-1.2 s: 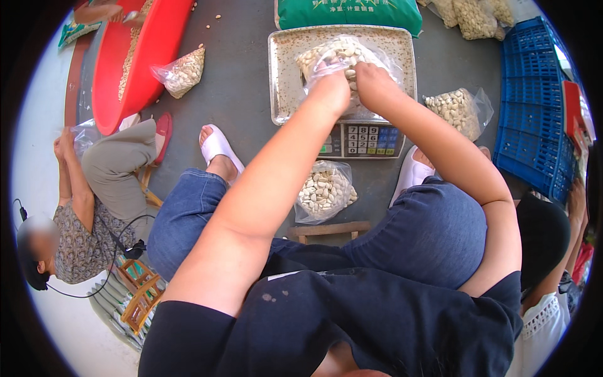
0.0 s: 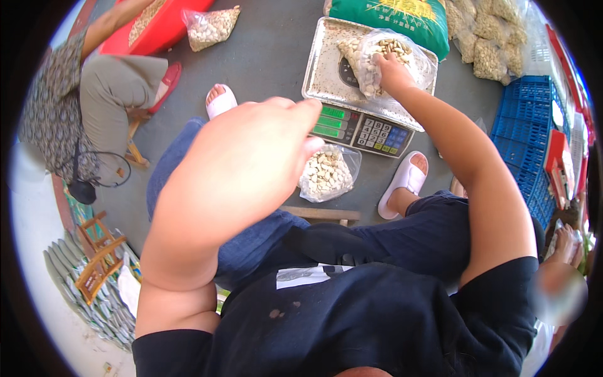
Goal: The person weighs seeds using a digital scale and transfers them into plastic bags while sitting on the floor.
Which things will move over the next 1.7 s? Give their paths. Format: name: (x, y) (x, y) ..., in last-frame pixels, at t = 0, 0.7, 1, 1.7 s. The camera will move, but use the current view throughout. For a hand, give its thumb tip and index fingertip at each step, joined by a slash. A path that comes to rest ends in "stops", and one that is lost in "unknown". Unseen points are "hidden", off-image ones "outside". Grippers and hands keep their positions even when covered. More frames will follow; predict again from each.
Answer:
clear plastic bag of seeds: (384, 61) (329, 92) (329, 92) (345, 66)
left hand: (304, 143)/(309, 114) (294, 86)/(280, 75) (289, 100)/(279, 89) (124, 138)/(134, 113)
right hand: (379, 77)/(377, 62) (369, 107)/(369, 101) (323, 167)/(323, 156) (386, 50)/(398, 48)

